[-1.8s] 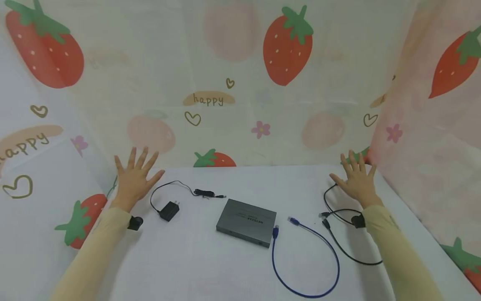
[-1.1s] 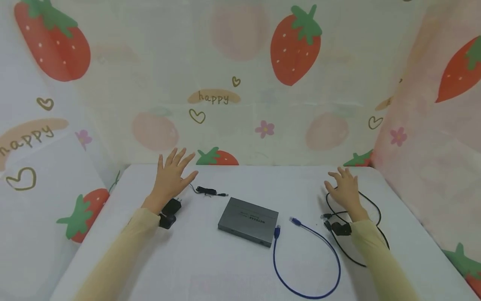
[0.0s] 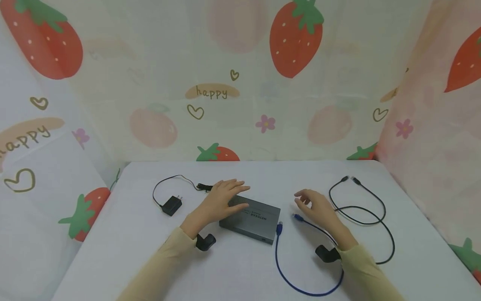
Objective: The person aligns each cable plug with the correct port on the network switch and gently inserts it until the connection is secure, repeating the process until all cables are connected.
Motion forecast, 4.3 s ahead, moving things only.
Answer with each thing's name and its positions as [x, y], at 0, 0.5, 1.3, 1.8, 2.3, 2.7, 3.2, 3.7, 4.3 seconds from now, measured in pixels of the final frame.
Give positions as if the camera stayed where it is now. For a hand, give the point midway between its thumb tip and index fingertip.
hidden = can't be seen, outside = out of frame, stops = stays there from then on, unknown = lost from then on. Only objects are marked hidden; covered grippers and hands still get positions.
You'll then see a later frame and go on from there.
gray network switch: [251, 219] [251, 219] [255, 218] [254, 218] [255, 210] [256, 209] [253, 208] [253, 205] [252, 204]
left hand: [245, 194] [256, 211] [252, 217] [251, 217] [254, 209] [253, 206] [232, 203] [230, 202] [223, 188]
right hand: [288, 195] [281, 215] [277, 224] [277, 224] [278, 223] [275, 215] [272, 207] stops

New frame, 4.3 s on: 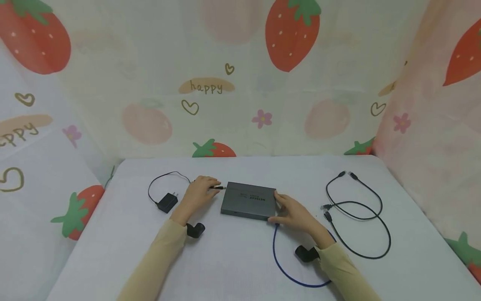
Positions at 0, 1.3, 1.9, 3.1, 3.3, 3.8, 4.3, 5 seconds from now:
gray network switch: [249, 201] [249, 200] [249, 200] [246, 192] stops
left hand: [220, 185] [214, 191] [222, 192] [220, 188] [222, 192] [239, 209] [244, 214] [247, 213]

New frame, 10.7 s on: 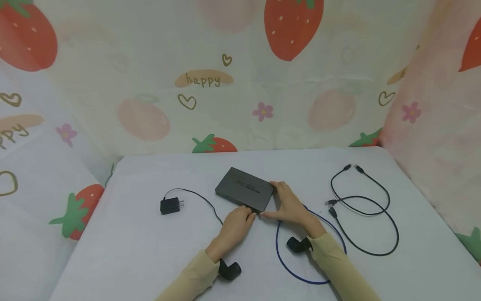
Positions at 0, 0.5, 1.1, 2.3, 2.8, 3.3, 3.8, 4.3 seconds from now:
left hand: [250, 213] [250, 213] [246, 209] [218, 182] [224, 181] [225, 174] [228, 167] [238, 199]
right hand: [261, 194] [261, 194] [261, 194] [263, 199] [261, 202] [256, 204] [249, 207] [254, 181]

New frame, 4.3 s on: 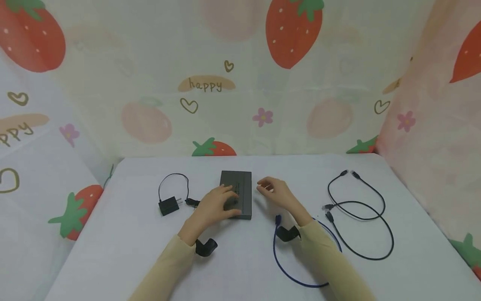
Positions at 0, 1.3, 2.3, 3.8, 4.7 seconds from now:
gray network switch: [237, 192] [237, 190] [236, 183] [239, 182] [240, 181]
blue ethernet cable: [319, 286] [319, 286] [319, 286] [319, 286] [310, 268]
left hand: [237, 201] [222, 196] [217, 185] [226, 188] [228, 191]
right hand: [253, 184] [251, 172] [255, 174] [274, 207] [259, 204]

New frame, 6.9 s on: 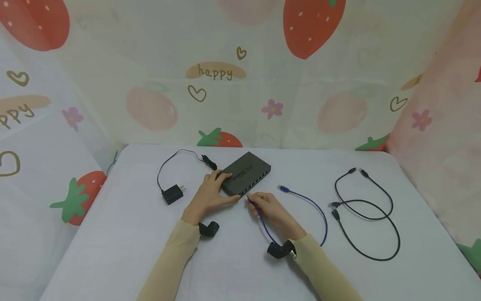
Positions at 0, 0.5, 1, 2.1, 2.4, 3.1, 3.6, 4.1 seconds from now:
blue ethernet cable: [322, 242] [318, 240] [317, 239] [315, 238] [316, 238] [309, 230] [310, 229] [312, 227]

